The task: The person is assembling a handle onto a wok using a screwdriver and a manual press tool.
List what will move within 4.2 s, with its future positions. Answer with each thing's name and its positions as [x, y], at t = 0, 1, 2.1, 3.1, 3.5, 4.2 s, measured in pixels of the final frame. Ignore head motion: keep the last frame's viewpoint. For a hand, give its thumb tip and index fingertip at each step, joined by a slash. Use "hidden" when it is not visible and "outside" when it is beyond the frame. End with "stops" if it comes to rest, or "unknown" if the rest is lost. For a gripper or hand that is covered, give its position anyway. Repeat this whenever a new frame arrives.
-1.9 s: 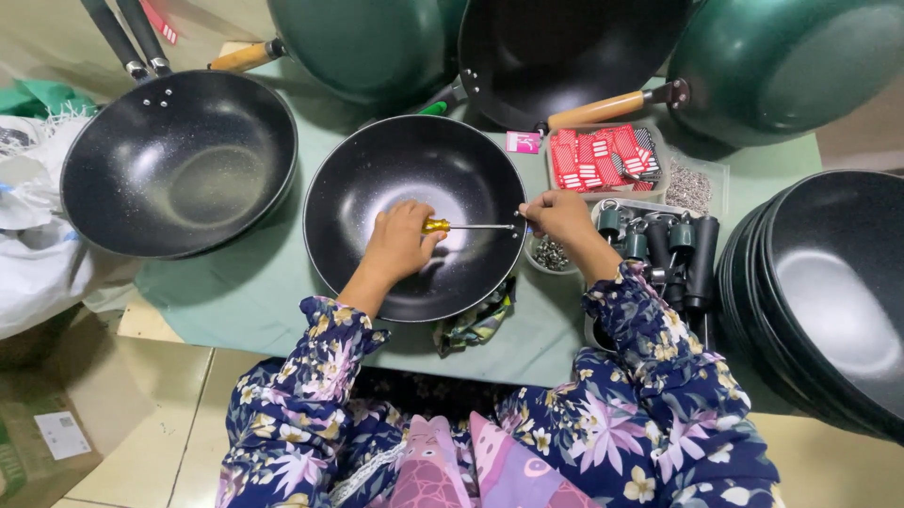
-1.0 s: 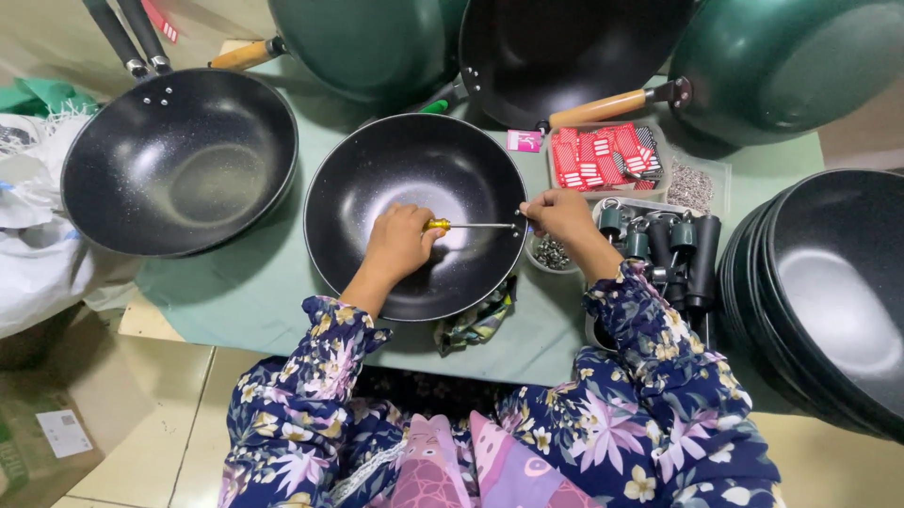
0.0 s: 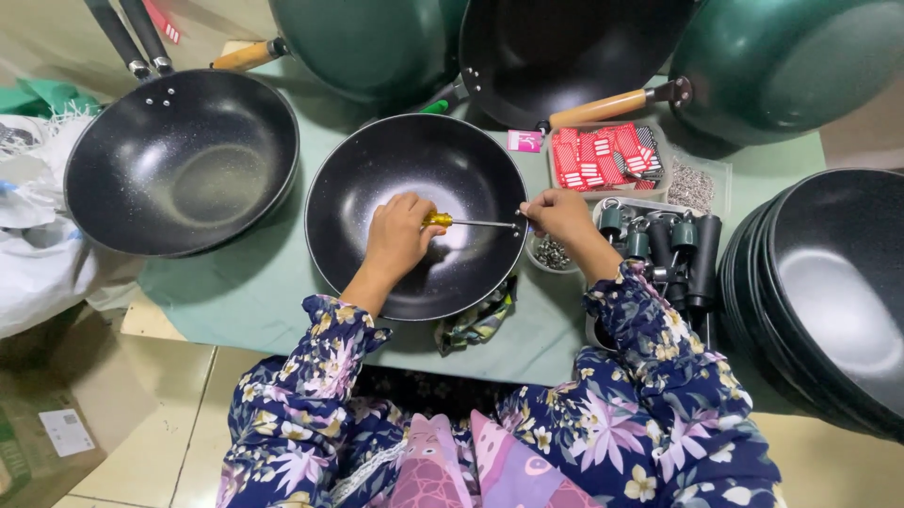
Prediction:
left hand: [443, 230]/[432, 214] [439, 247]/[428, 232] stops

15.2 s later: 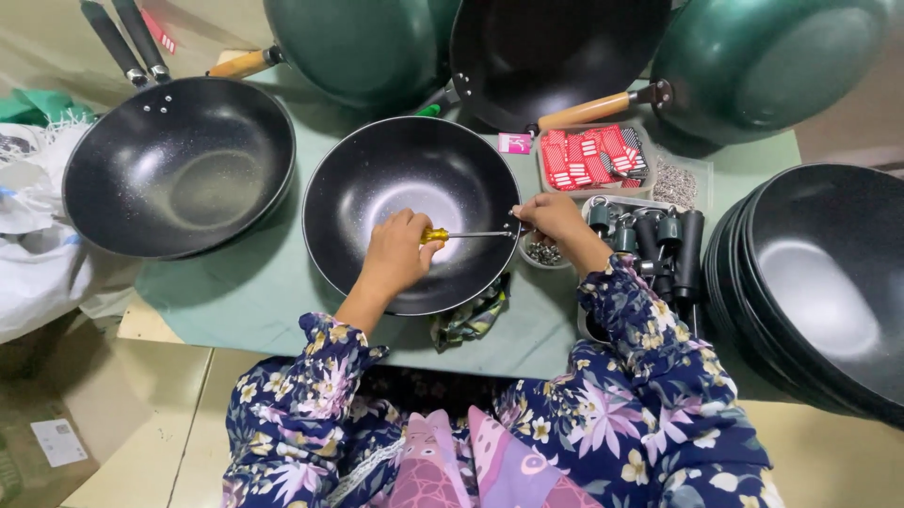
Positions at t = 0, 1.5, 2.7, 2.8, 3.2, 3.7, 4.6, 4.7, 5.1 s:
left hand: [442, 247]/[429, 229] [435, 248]/[427, 235] [435, 236]/[428, 224] [436, 233]/[428, 222] [440, 238]/[424, 220] [438, 235]/[426, 221] [434, 237]/[424, 218] [430, 233]/[421, 222] [428, 227]/[421, 217]

